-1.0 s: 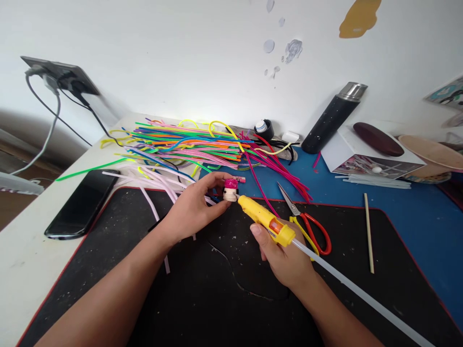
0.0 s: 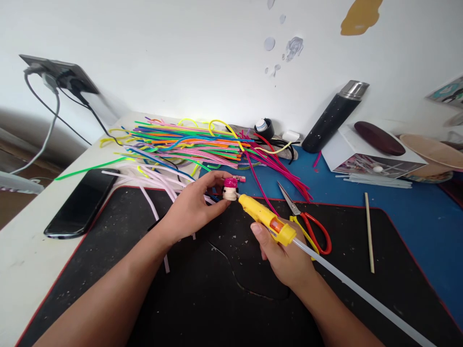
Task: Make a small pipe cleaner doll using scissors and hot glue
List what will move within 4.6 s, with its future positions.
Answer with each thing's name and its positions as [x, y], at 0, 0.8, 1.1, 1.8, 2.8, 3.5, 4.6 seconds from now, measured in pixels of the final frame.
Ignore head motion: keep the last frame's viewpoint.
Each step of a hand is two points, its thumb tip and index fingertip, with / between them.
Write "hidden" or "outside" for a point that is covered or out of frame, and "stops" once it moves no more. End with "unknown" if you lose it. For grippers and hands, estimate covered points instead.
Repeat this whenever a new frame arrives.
small pipe cleaner doll head with magenta top: [230, 189] [230, 189] [229, 187] [219, 176] [221, 178] [223, 180] [230, 188]
yellow hot glue gun: [268, 220] [268, 219] [268, 221] [272, 220] [240, 248] [232, 254] [237, 255]
left hand: [232, 200]/[234, 181] [230, 201]/[235, 180] [231, 198]/[233, 179] [224, 187]/[219, 168] [222, 189]/[221, 170] [225, 191]/[223, 171] [229, 199]/[232, 178]
right hand: [251, 222]/[265, 249] [251, 221]/[265, 250] [252, 223]/[263, 249] [256, 222]/[252, 231] [254, 254]/[246, 246] [248, 255]/[244, 240] [259, 214]/[254, 215]

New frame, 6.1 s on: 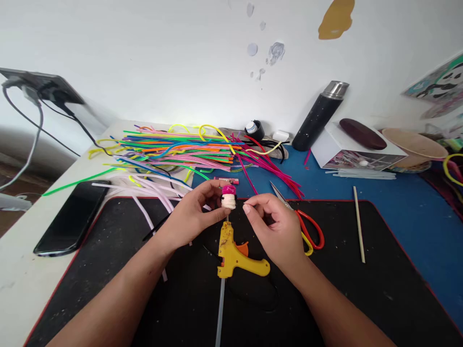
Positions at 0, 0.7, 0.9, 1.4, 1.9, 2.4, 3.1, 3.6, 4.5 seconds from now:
small pipe cleaner doll head with magenta top: [229, 198] [230, 200] stops
left hand: [233, 208]/[232, 188] [234, 212]/[234, 191] [233, 212]/[234, 192] [234, 214]/[236, 195] [235, 216]/[238, 195] [235, 217]/[239, 197] [237, 216]/[240, 197] [238, 215]/[239, 197] [233, 214]/[235, 192]

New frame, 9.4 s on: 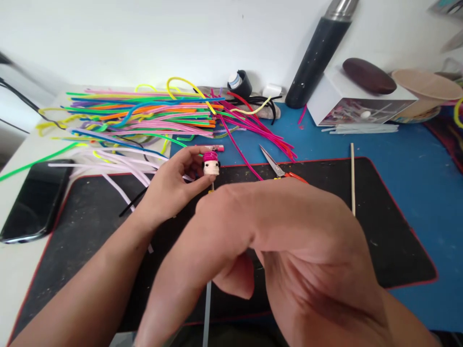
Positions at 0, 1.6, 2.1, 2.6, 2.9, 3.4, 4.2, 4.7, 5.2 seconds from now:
small pipe cleaner doll head with magenta top: [211, 164] [212, 164] [212, 163] [210, 163] [204, 158] stops

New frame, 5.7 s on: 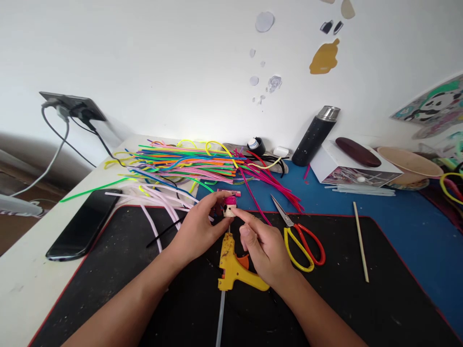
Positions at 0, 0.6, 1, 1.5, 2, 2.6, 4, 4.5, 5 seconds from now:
left hand: [230, 217]/[235, 195] [231, 217]/[236, 197] [231, 217]/[236, 198] [231, 217]/[233, 196] [231, 217]/[233, 196] [231, 217]/[233, 196] [232, 217]/[234, 196] [226, 210]/[226, 190] [227, 213]/[227, 194]
right hand: [241, 225]/[230, 208] [240, 226]/[229, 209] [240, 226]/[230, 210] [247, 222]/[236, 206] [246, 222]/[235, 206] [246, 222]/[234, 207] [251, 220]/[238, 206] [258, 216]/[242, 207] [249, 224]/[242, 212]

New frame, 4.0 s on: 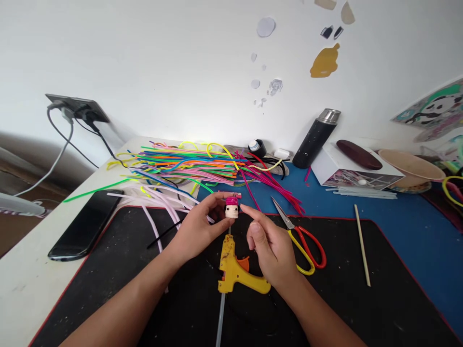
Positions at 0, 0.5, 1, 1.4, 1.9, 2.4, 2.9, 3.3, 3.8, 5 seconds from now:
small pipe cleaner doll head with magenta top: [231, 208] [225, 202] [226, 204] [233, 211] [234, 215] [235, 213] [238, 208] [238, 202] stops
left hand: [233, 219]/[235, 197] [226, 211]/[227, 192] [227, 215]/[227, 195] [233, 222]/[237, 200] [234, 223]/[237, 202] [230, 223]/[237, 201] [221, 211]/[227, 191] [205, 195]/[207, 176] [203, 194]/[207, 177] [211, 202]/[212, 205]
right hand: [251, 222]/[238, 207] [259, 218]/[242, 209] [250, 226]/[243, 214] [242, 225]/[238, 201] [242, 225]/[236, 201] [241, 222]/[236, 203] [244, 216]/[238, 197] [242, 210]/[238, 194] [242, 208]/[239, 191] [239, 246]/[231, 233]

